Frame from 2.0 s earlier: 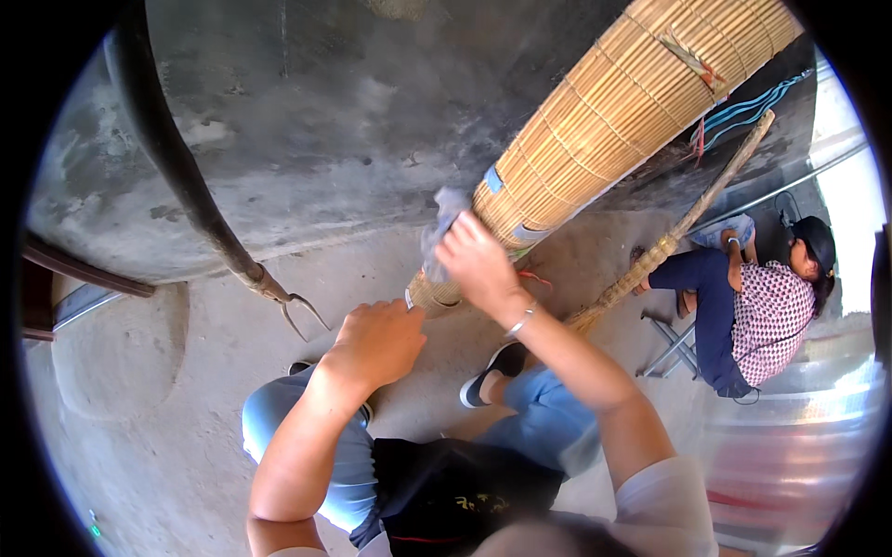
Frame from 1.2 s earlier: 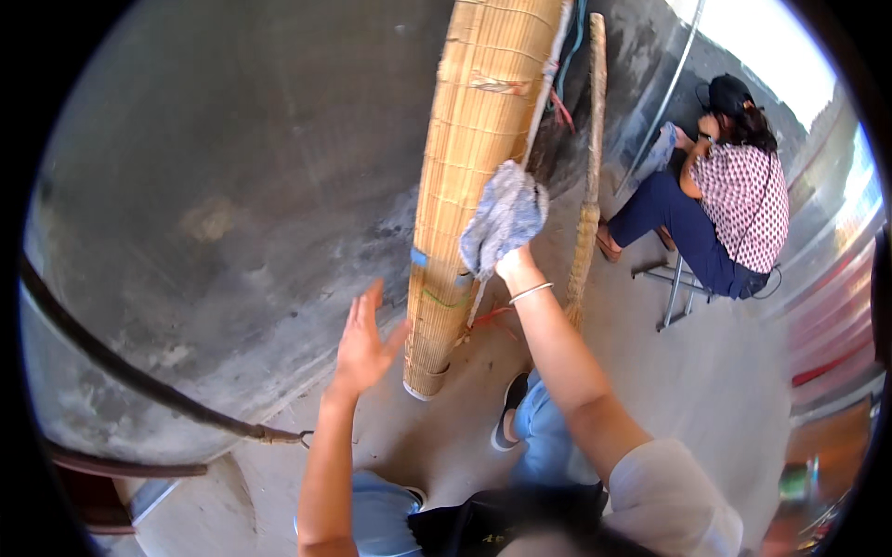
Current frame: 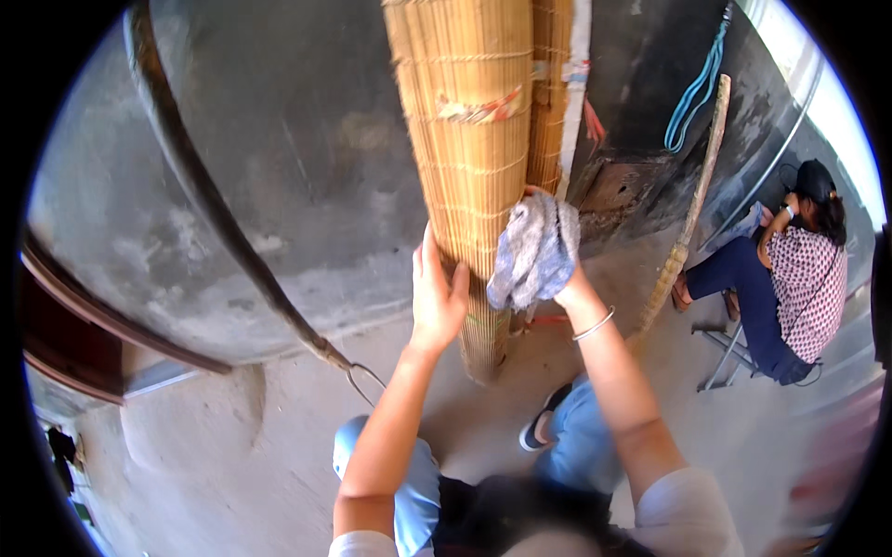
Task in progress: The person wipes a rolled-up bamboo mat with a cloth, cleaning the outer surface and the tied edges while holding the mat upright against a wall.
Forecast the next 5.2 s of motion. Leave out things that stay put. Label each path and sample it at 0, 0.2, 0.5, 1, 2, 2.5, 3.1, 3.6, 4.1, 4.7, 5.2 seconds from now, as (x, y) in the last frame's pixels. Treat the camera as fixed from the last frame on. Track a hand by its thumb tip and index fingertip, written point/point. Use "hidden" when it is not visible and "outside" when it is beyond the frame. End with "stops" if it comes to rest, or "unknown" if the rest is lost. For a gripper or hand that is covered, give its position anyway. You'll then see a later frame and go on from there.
rolled-up bamboo mat: (478, 160) (485, 170) (489, 190) (514, 240) (509, 212) (509, 212) (509, 212) (520, 166) (516, 167) (501, 167) (500, 168)
gray-blue cleaning cloth: (535, 251) (544, 264) (547, 279) (578, 292) (556, 296) (535, 309) (526, 299) (449, 290) (424, 280) (394, 272) (392, 256)
left hand: (462, 261)/(430, 215) (471, 257)/(439, 211) (480, 270)/(454, 249) (502, 278)/(471, 256) (459, 267)/(445, 245) (500, 299)/(497, 273) (513, 316)/(516, 269) (420, 266)/(416, 243) (389, 267)/(380, 240) (378, 281)/(359, 244) (375, 263)/(358, 227)
right hand: (521, 219)/(522, 189) (528, 232)/(525, 203) (532, 254)/(523, 234) (559, 251)/(543, 236) (575, 256)/(560, 244) (556, 288)/(554, 259) (548, 308)/(544, 267) (526, 262)/(539, 238) (501, 284)/(545, 224) (488, 282)/(541, 220) unknown

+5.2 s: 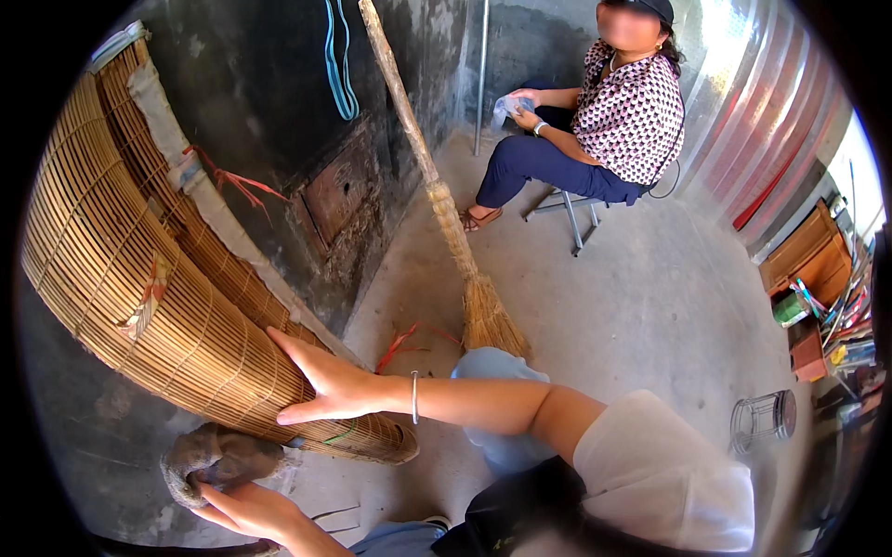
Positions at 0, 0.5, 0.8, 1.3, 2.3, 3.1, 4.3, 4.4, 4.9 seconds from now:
rolled-up bamboo mat: (196, 331) (196, 333) (243, 336) (221, 325) (229, 279) (220, 302) (181, 327) (185, 323) (196, 323)
gray-blue cleaning cloth: (219, 461) (91, 394) (168, 306) (273, 417) (210, 356) (150, 348) hidden hidden (148, 319)
left hand: (215, 479)/(182, 465) (94, 392)/(59, 376) (182, 332)/(147, 308) (266, 438)/(246, 417) (189, 376)/(181, 345) (139, 365)/(128, 338) unknown

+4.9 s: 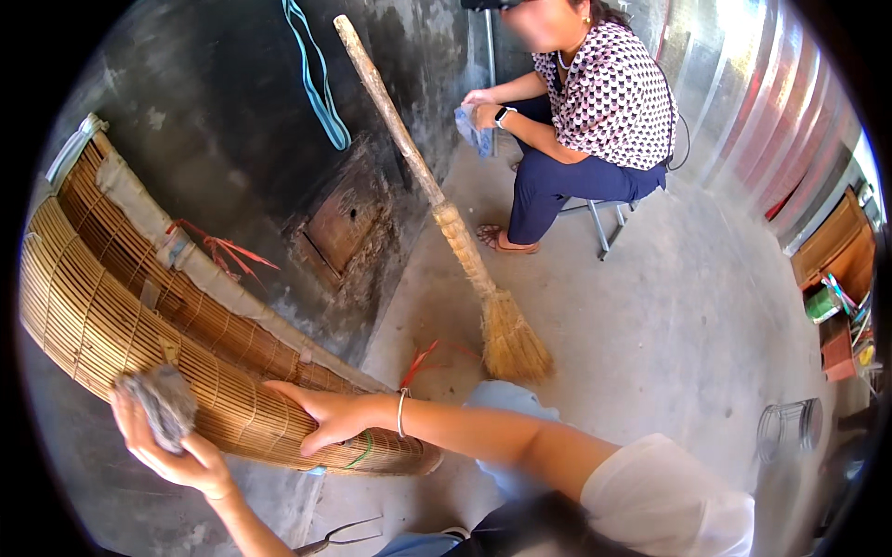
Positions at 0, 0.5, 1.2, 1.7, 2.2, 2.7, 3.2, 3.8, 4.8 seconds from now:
rolled-up bamboo mat: (209, 383) (230, 394) (328, 430) (329, 422) (314, 421) (311, 417) (298, 402) (297, 419) (233, 386)
gray-blue cleaning cloth: (160, 401) (349, 464) (381, 492) (412, 468) (377, 469) (333, 454) (262, 456) (367, 475) (384, 485)
left hand: (174, 423)/(128, 395) (333, 490)/(309, 483) (385, 487)/(375, 487) (418, 474)/(417, 480) (379, 472)/(380, 472) (351, 465)/(341, 463) (282, 467)/(261, 452) (372, 478)/(358, 476) (383, 491)/(367, 478)
right hand: (310, 451)/(263, 379) (306, 470)/(275, 422) (290, 410)/(279, 384) (283, 402)/(277, 371) (277, 407)/(273, 375) (280, 409)/(276, 374) (298, 417)/(292, 375) (308, 436)/(293, 386) (290, 425)/(280, 372)

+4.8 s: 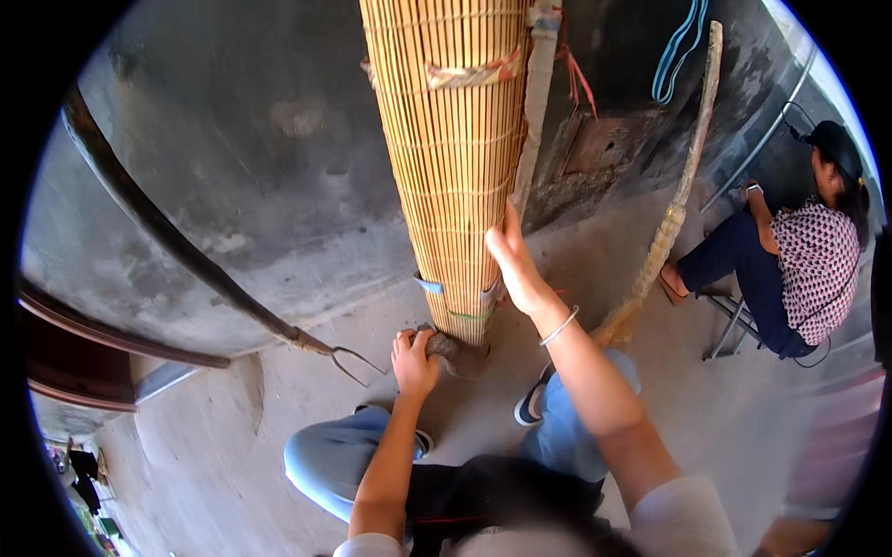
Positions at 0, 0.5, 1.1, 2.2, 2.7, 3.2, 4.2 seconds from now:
rolled-up bamboo mat: (457, 153) (463, 145) (438, 184) (469, 151) (401, 133) (401, 129) (376, 149)
gray-blue cleaning cloth: (438, 347) (379, 278) (386, 282) (438, 281) (418, 267) (415, 258) hidden
left hand: (430, 351)/(432, 329) (371, 284)/(369, 250) (385, 286)/(377, 254) (433, 295)/(430, 256) (417, 262)/(408, 233) (411, 250)/(392, 222) unknown
right hand: (489, 225)/(496, 185) (474, 228)/(489, 180) (469, 251)/(465, 201) (464, 236)/(511, 163) (445, 217)/(497, 150) (455, 220)/(506, 156) (449, 244)/(486, 171)

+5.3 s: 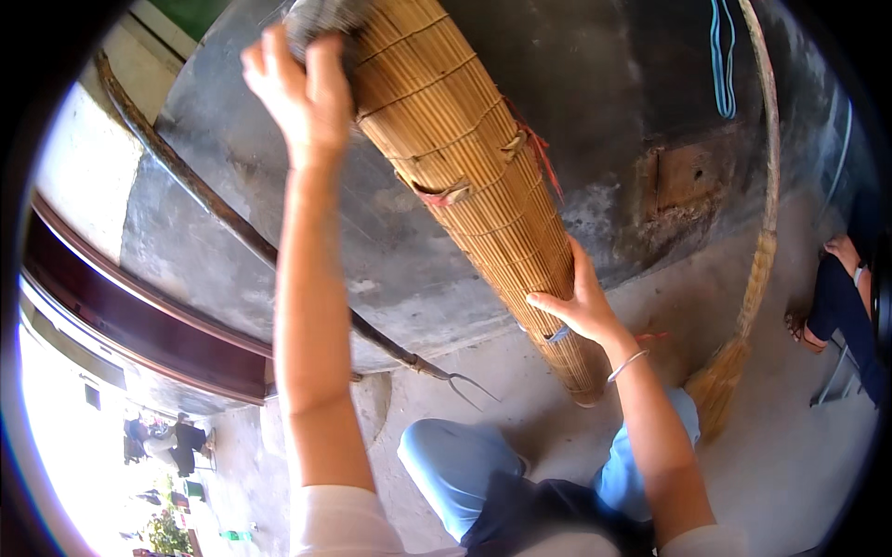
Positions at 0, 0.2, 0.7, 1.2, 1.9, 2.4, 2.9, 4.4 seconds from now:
rolled-up bamboo mat: (495, 216) (509, 225) (503, 217) (479, 240) stops
gray-blue cleaning cloth: (328, 25) (447, 196) (331, 89) (434, 228) (582, 414) (549, 348) (583, 411) (572, 445)
left hand: (342, 48)/(320, 29) (466, 219)/(458, 200) (327, 103)/(300, 74) (542, 208)/(533, 195) (577, 415)/(578, 399) (553, 352)/(568, 341) (575, 416)/(589, 412) (564, 434)/(561, 432)
right hand: (529, 294)/(566, 230) (536, 290)/(568, 229) (537, 295)/(569, 234) (603, 251)/(612, 233) (673, 245)/(676, 238) (648, 253)/(659, 243) (656, 261)/(668, 251) (656, 272)/(660, 262)

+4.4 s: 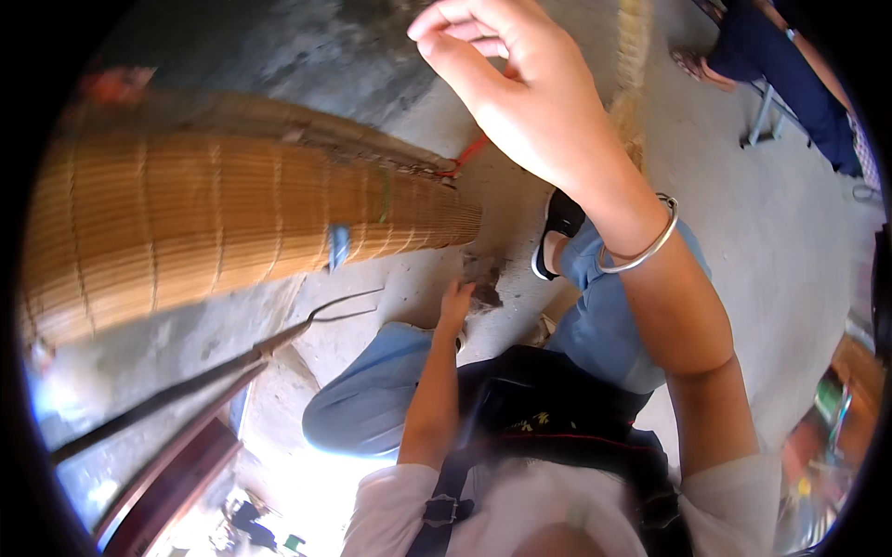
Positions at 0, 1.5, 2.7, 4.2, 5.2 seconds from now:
rolled-up bamboo mat: (237, 202) (193, 89) (170, 95) (207, 146) (196, 99)
gray-blue cleaning cloth: (481, 285) (66, 348) (107, 295) hidden hidden
left hand: (465, 281)/(461, 279) (65, 354)/(49, 326) (186, 296)/(118, 322) unknown
right hand: (418, 47)/(417, 27) (323, 187)/(295, 71) (306, 123)/(284, 69) (253, 150)/(259, 66) (268, 111)/(273, 53)

